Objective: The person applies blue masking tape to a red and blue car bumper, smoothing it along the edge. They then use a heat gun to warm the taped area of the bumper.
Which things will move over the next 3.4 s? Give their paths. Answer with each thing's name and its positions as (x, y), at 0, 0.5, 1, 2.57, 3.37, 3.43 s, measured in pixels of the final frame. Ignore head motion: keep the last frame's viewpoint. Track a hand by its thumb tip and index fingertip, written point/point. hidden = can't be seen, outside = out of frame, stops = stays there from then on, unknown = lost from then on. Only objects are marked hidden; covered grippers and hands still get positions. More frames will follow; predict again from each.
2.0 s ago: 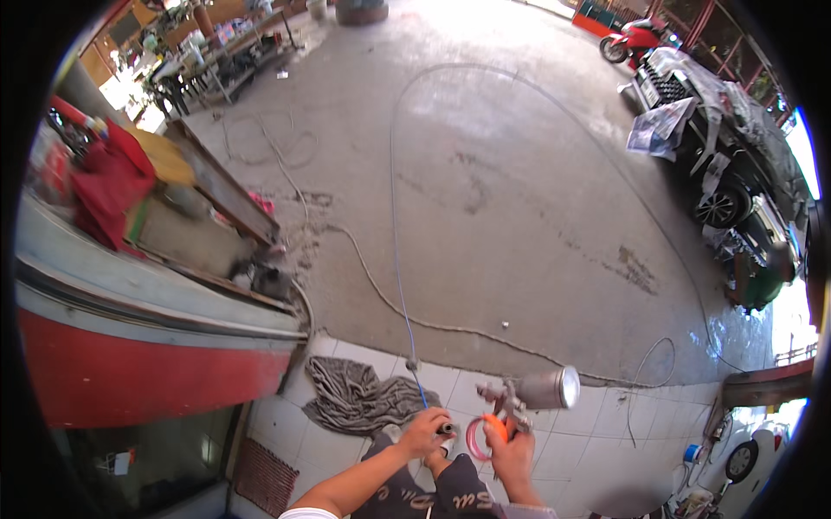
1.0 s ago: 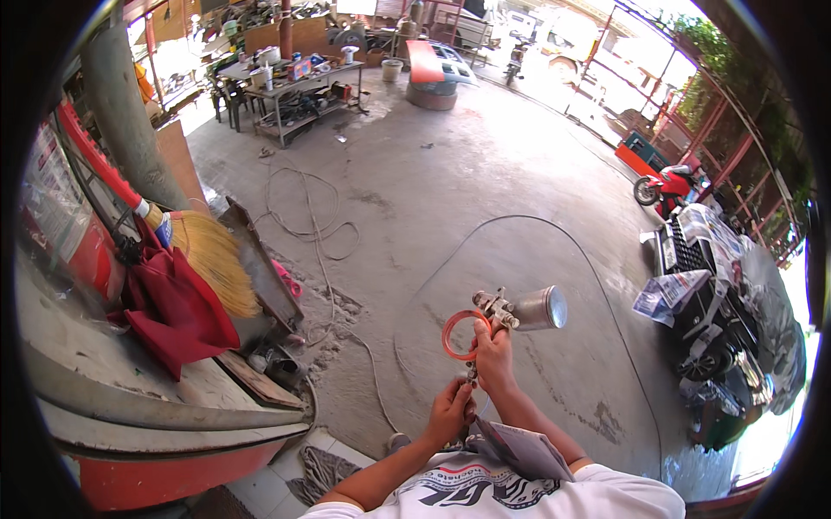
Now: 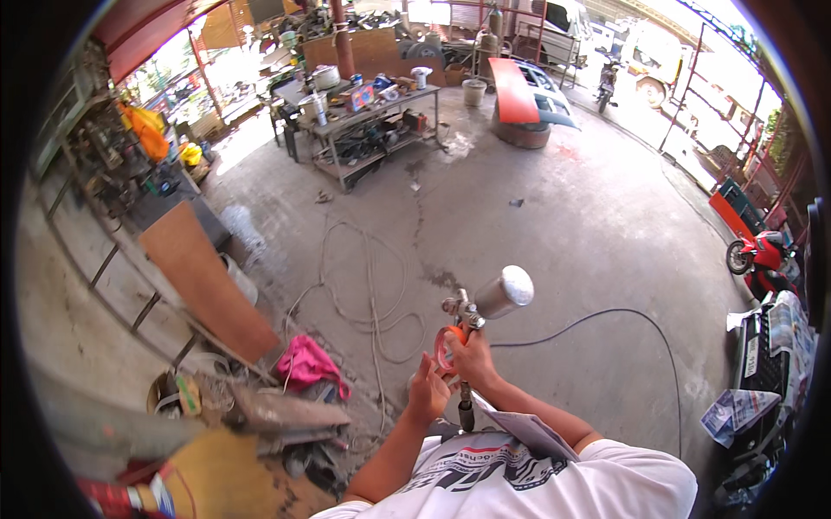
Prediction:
metal paint spray gun: (482, 302) (464, 175) (415, 119) (333, 107) stops
orange tape roll: (448, 349) (402, 105) (417, 86) hidden hidden hidden
folded newspaper: (530, 433) (480, 212) (444, 102) (312, 126) (321, 122) (320, 121)
blue air hose: (632, 311) (582, 194) hidden hidden hidden hidden
left hand: (431, 355)/(445, 345) (412, 172)/(413, 167) (439, 118)/(439, 112) (306, 135)/(304, 141) (313, 128)/(312, 133) (313, 127)/(312, 131)
right hand: (448, 333)/(457, 329) (440, 186)/(447, 187) (406, 130)/(409, 129) (334, 111)/(334, 110) stops

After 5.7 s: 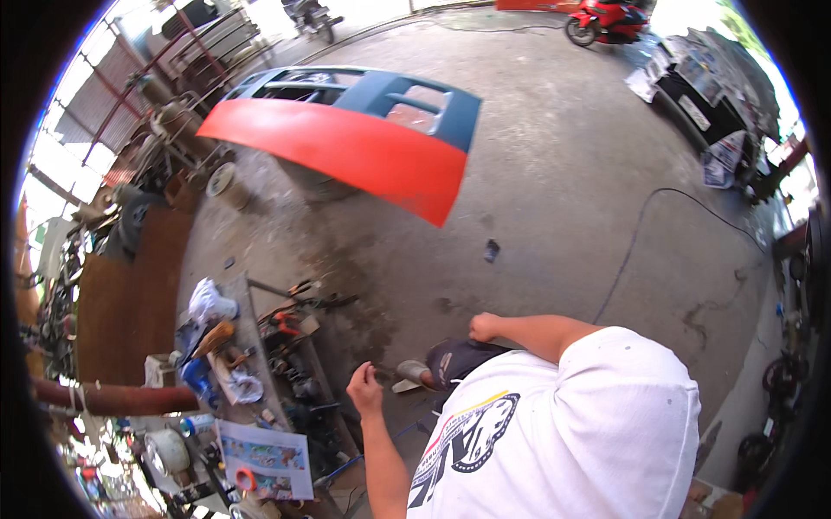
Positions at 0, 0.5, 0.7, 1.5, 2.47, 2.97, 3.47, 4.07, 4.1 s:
blue masking tape roll: hidden hidden hidden hidden hidden hidden (713, 70) (713, 58) (705, 55)
left hand: (370, 367)/(370, 364) (514, 395)/(516, 406) (519, 347)/(522, 355) (620, 149)/(616, 152) (641, 95)/(639, 98) (654, 61)/(653, 63) (669, 93)/(666, 95) (667, 66)/(666, 67) (668, 62)/(667, 63)
right hand: (469, 338)/(476, 335) (581, 315)/(583, 314) (621, 295)/(622, 297) (677, 241)/(678, 246) (701, 129)/(701, 131) (711, 89)/(711, 90) (715, 72)/(715, 71) (714, 59)/(712, 59) (710, 56)/(707, 55)

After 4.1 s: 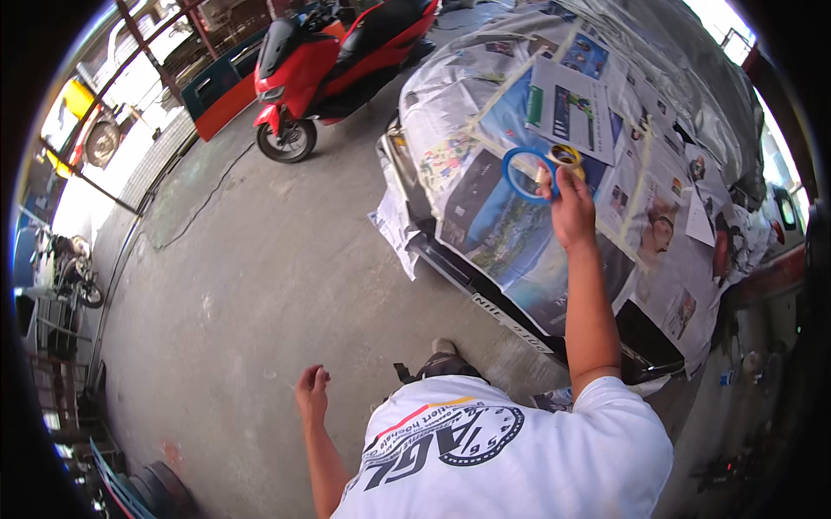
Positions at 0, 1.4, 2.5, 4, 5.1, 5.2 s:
blue masking tape roll: (530, 174) (158, 457) (146, 497) hidden hidden hidden
left hand: (322, 372)/(323, 369) (155, 466)/(155, 463) (156, 504)/(155, 501) outside unknown
right hand: (562, 167)/(543, 164) (152, 458)/(158, 459) (145, 502)/(144, 503) unknown

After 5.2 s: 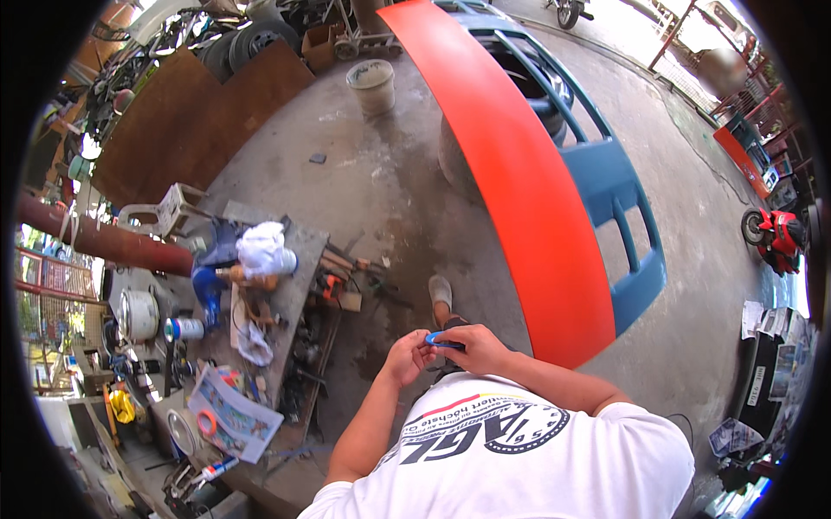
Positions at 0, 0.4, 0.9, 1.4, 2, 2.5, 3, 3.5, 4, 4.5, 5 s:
blue masking tape roll: (443, 341) (396, 184) (380, 60) (407, 8) outside (471, 12) (467, 13) (467, 16) (467, 18) (467, 18) (456, 16)
left hand: (419, 330)/(427, 333) (380, 187)/(385, 190) (368, 63)/(368, 67) (403, 9)/(402, 11) outside outside/(419, 1) (422, 2)/(421, 4) stops
right hand: (441, 351)/(436, 339) (389, 181)/(385, 174) (371, 49)/(374, 50) outside outside/(448, 1) (465, 11)/(466, 14) stops

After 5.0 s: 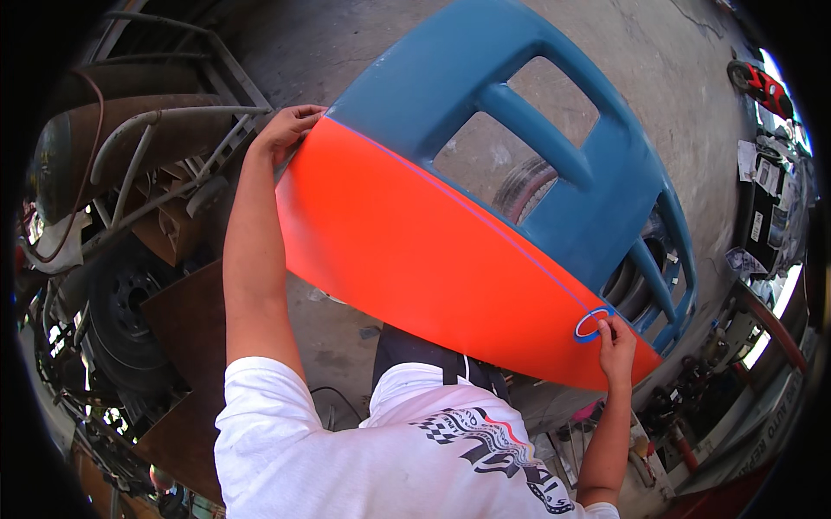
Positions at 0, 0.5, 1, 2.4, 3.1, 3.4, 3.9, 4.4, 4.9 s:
blue masking tape roll: (593, 324) (584, 347) (621, 361) (665, 462) (694, 441) (697, 430) (692, 430) (690, 433) (698, 431)
left hand: (328, 112)/(328, 118) (317, 109)/(323, 107) (318, 112)/(324, 106) (332, 313)/(331, 303) (499, 384)/(491, 392) (524, 394)/(514, 397) (572, 419)/(564, 417) (579, 422)/(575, 421) (619, 408)/(615, 406)
right hand: (604, 321)/(606, 327) (602, 333)/(600, 344) (616, 369)/(616, 372) (664, 464)/(669, 463) (692, 443)/(695, 443) (695, 431)/(699, 432) stops

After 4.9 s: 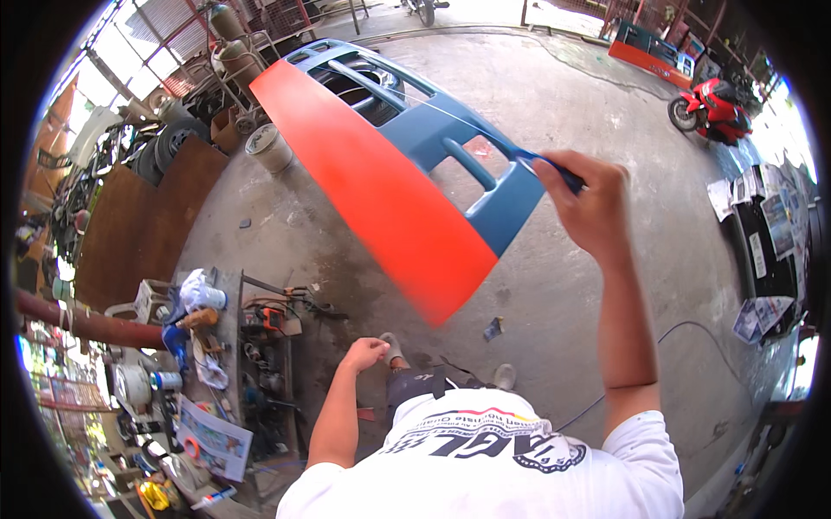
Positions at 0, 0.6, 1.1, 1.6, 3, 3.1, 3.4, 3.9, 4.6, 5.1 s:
blue masking tape roll: (556, 173) (713, 73) (650, 260) (644, 303) (610, 347) (608, 347) (597, 349) (589, 352) (579, 356) (577, 355)
left hand: (387, 347)/(388, 348) (494, 350)/(490, 346) (584, 320)/(579, 313) (610, 359)/(607, 354) (599, 370)/(597, 366) (599, 367)/(597, 364) (599, 366)/(596, 363) (593, 371)/(589, 368) (584, 380)/(581, 379) (582, 383)/(579, 382)
right hand: (543, 165)/(544, 162) (725, 80)/(707, 65) (652, 273)/(644, 249) (649, 310)/(638, 299) (612, 349)/(602, 341) (612, 348)/(602, 340) (598, 351)/(590, 342) (589, 353)/(582, 346) (579, 353)/(573, 351) (576, 353)/(571, 351)

